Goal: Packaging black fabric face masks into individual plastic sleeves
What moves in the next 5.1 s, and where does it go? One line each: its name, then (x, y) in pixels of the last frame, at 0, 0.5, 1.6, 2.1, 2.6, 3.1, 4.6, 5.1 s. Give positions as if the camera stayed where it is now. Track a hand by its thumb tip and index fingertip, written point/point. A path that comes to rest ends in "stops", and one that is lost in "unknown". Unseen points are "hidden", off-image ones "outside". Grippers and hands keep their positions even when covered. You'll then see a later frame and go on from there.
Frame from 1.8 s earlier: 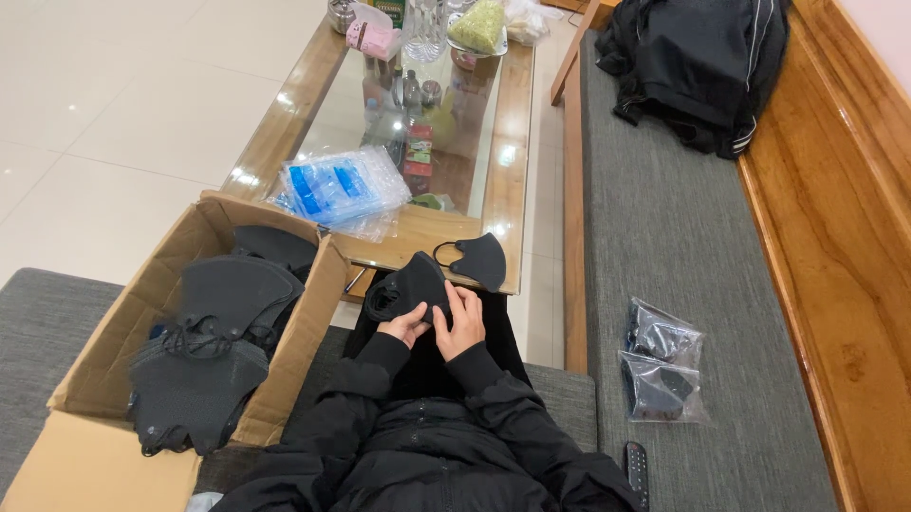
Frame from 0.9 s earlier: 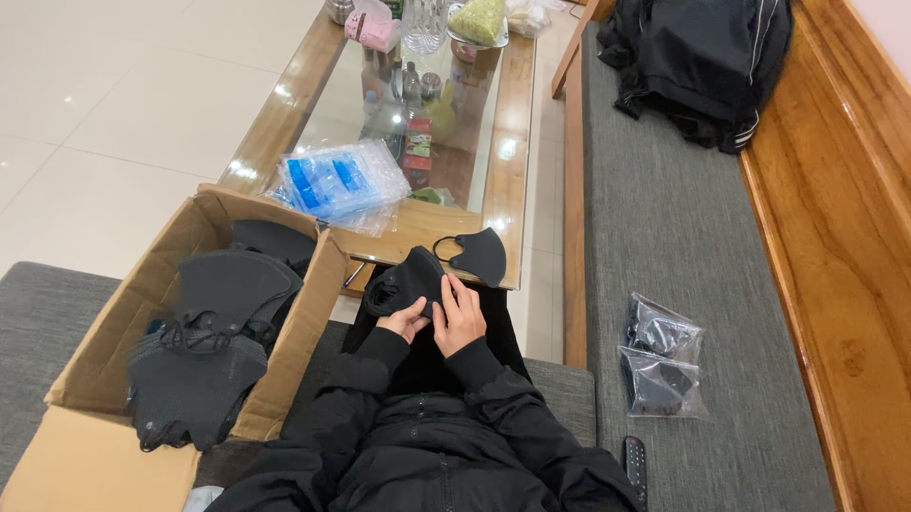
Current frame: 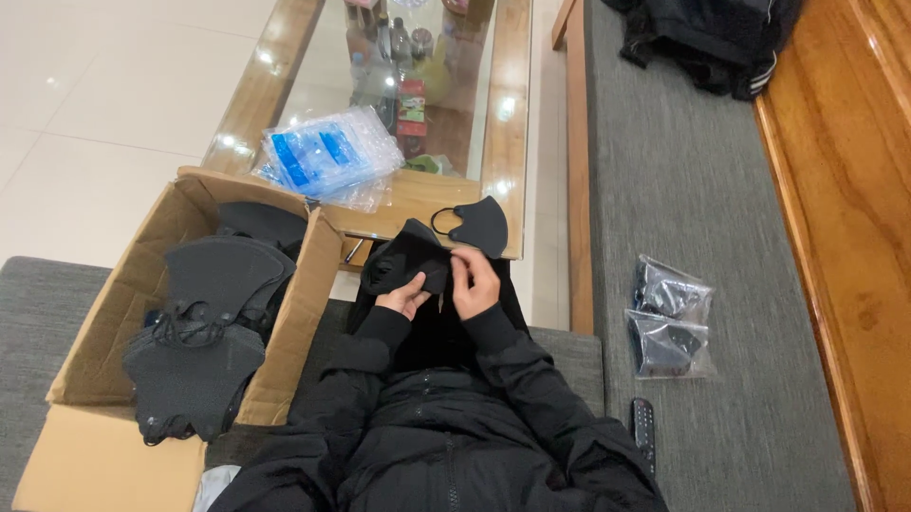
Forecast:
black face mask: (421, 253) (478, 221) (487, 223) (487, 226) (487, 226) (487, 226) hidden hidden
black face mask: hidden hidden hidden (414, 256) (412, 257) (419, 252) (484, 223) (485, 222)
right hand: (454, 255)/(452, 248) (498, 237)/(499, 237) (489, 245)/(502, 230) (432, 280)/(448, 246) (435, 281)/(447, 243) (429, 280)/(432, 273) (498, 239)/(513, 228) (495, 243)/(507, 228)

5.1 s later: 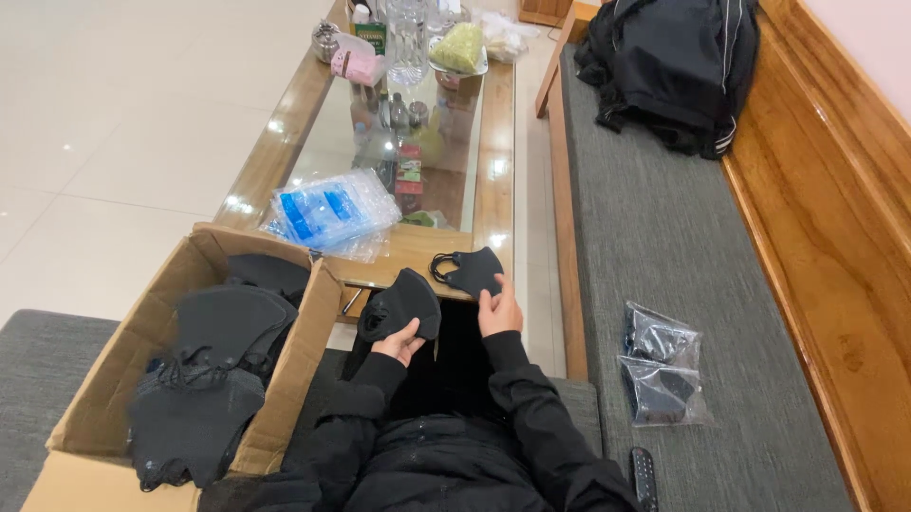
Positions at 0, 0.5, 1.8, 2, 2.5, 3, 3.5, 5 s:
black face mask: hidden (409, 299) (414, 295) (412, 299) (452, 264) (472, 271) stops
right hand: (485, 292)/(496, 278) (429, 319)/(441, 291) (431, 318)/(433, 311) (440, 315)/(440, 309) (470, 288)/(474, 283) (489, 286)/(495, 282) (485, 291)/(495, 278) (426, 325)/(440, 290)

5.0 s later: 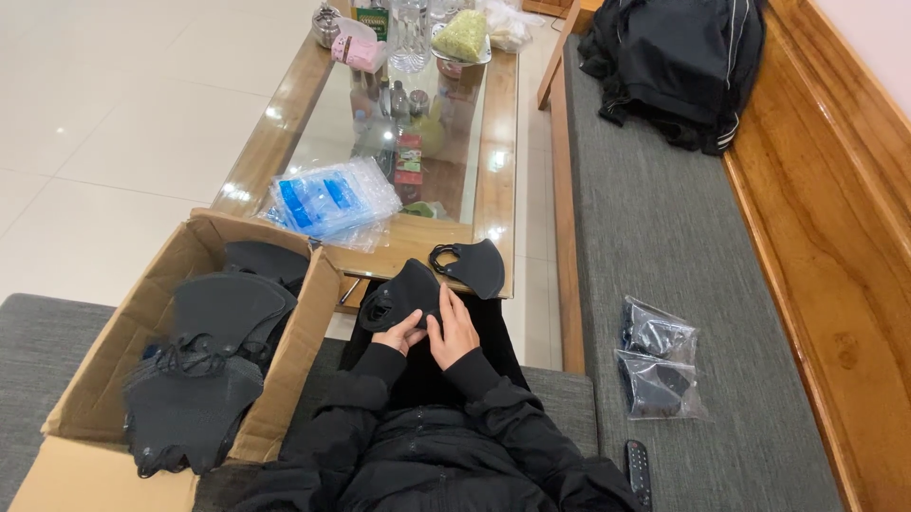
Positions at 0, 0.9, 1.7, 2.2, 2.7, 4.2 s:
black face mask: (408, 293) (410, 291) (416, 288) (418, 287) (473, 262) (478, 268)
right hand: (428, 317)/(442, 282) (429, 314)/(434, 309) (431, 313)/(436, 306) (439, 307)/(440, 303) (485, 284)/(490, 283) (435, 310)/(443, 284)

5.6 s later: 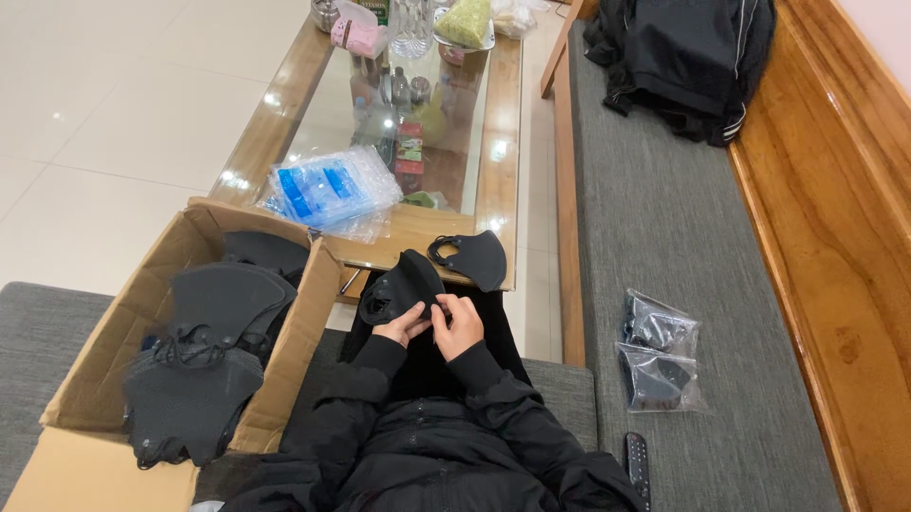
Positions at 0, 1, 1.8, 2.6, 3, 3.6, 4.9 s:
black face mask: (413, 280) (413, 282) (476, 255) stops
right hand: (433, 306)/(436, 299) (443, 299)/(443, 296) (489, 274)/(491, 273) (486, 278)/(496, 268) (458, 286)/(467, 273) (430, 313)/(449, 279) (426, 312)/(428, 302)

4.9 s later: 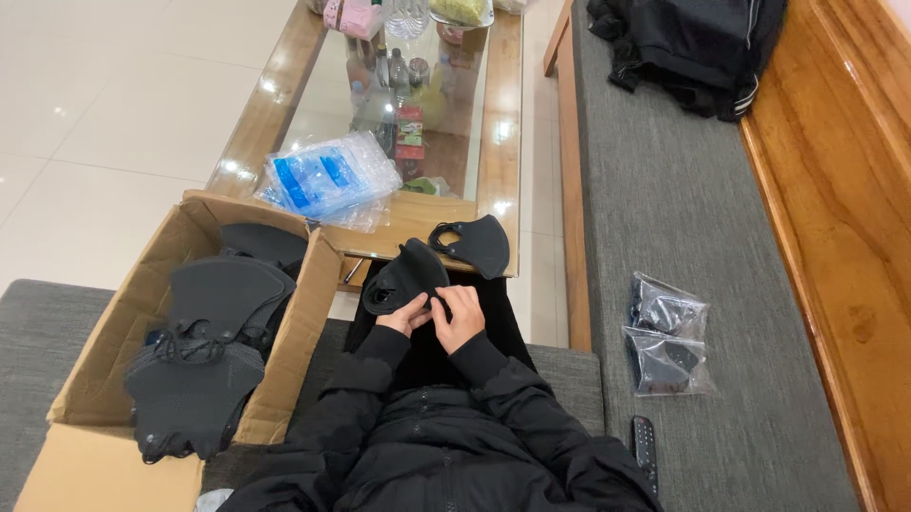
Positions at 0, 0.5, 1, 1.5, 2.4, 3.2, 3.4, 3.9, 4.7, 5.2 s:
black face mask: (417, 270) (415, 270) (477, 237) stops
right hand: (432, 299)/(434, 290) (449, 284)/(448, 281) (492, 256)/(494, 257) (491, 263)/(506, 253) (452, 278)/(448, 261) (441, 289)/(446, 264) (442, 288)/(447, 269) (443, 287)/(443, 266) (431, 293)/(436, 289) (443, 284)/(444, 281)

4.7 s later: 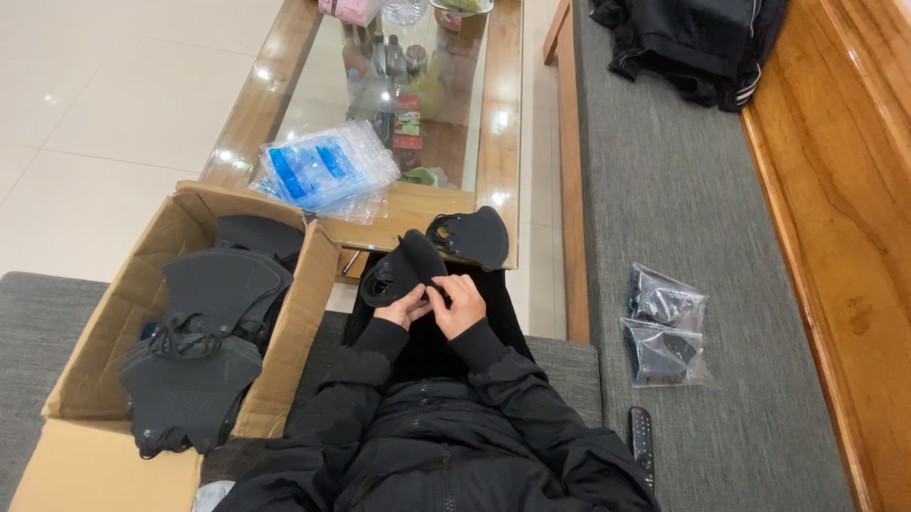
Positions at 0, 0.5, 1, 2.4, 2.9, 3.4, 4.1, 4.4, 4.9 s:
black face mask: (417, 260) (410, 264) (472, 226) (475, 236) stops
right hand: (427, 286)/(432, 282) (440, 277)/(440, 274) (486, 247)/(489, 247) (474, 257)/(488, 242) (429, 283)/(439, 253) (431, 286)/(439, 253) (427, 286)/(429, 280) stops

